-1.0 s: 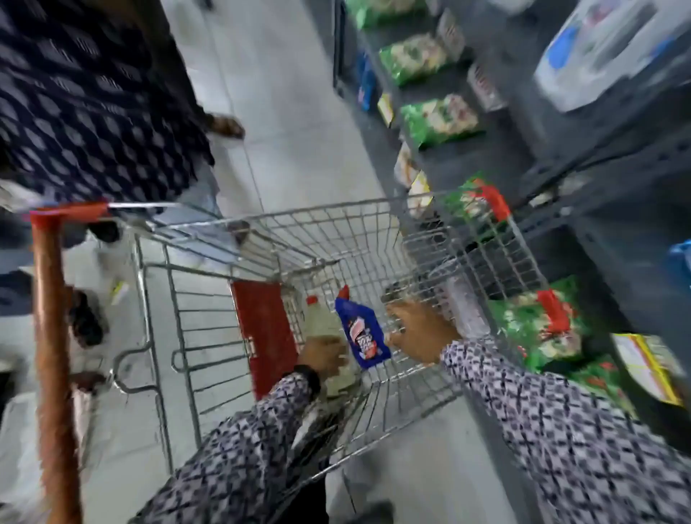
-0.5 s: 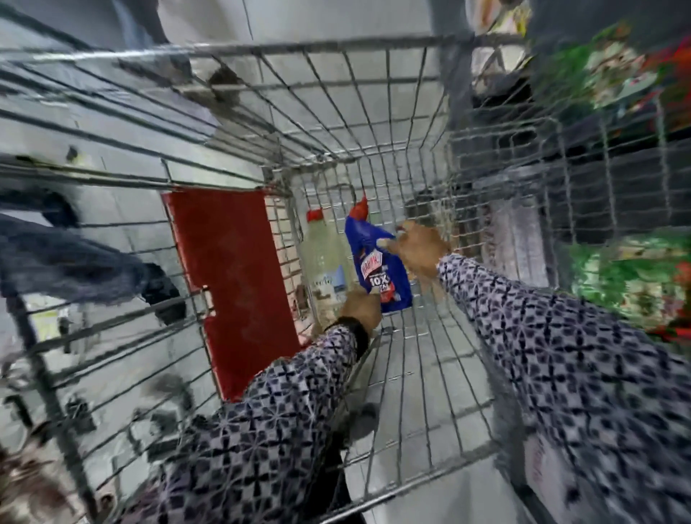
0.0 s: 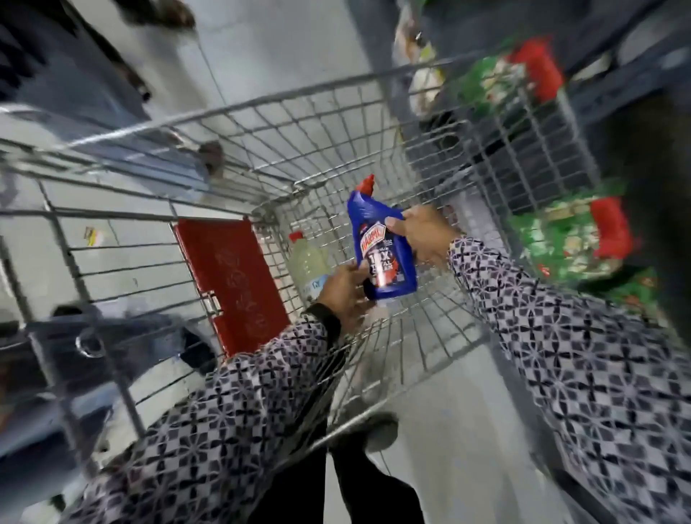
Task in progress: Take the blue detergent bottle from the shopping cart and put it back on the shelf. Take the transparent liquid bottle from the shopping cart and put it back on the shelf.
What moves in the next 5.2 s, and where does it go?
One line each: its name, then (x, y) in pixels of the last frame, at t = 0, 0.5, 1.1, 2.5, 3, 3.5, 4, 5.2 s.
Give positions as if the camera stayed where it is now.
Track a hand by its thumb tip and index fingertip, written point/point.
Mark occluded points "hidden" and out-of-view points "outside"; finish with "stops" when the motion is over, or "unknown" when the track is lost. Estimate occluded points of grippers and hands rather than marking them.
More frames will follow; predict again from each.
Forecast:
transparent liquid bleach bottle: (309, 270) (309, 270) (309, 270) (309, 270) (309, 270) (309, 270) (318, 284) hidden

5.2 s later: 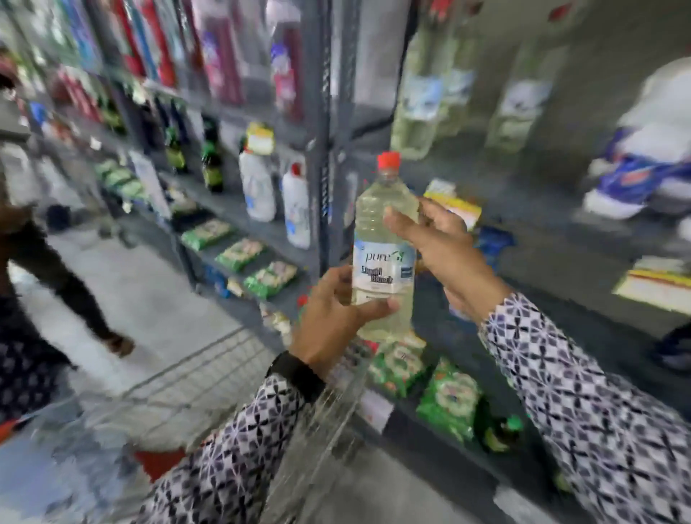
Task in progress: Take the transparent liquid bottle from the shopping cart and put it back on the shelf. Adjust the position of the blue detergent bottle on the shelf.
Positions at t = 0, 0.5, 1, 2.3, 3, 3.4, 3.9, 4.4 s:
transparent liquid bleach bottle: (384, 254) outside (569, 104) (497, 109) stops
left hand: (397, 304)/(375, 274) outside/(643, 159) (556, 169)/(548, 145) (469, 157)/(468, 118) (475, 155)/(468, 116) (491, 133)/(491, 112) outside outside
right hand: (385, 215)/(386, 204) outside (583, 53)/(583, 45) (479, 167)/(508, 130) (488, 164)/(509, 120) (535, 167)/(564, 121) outside outside

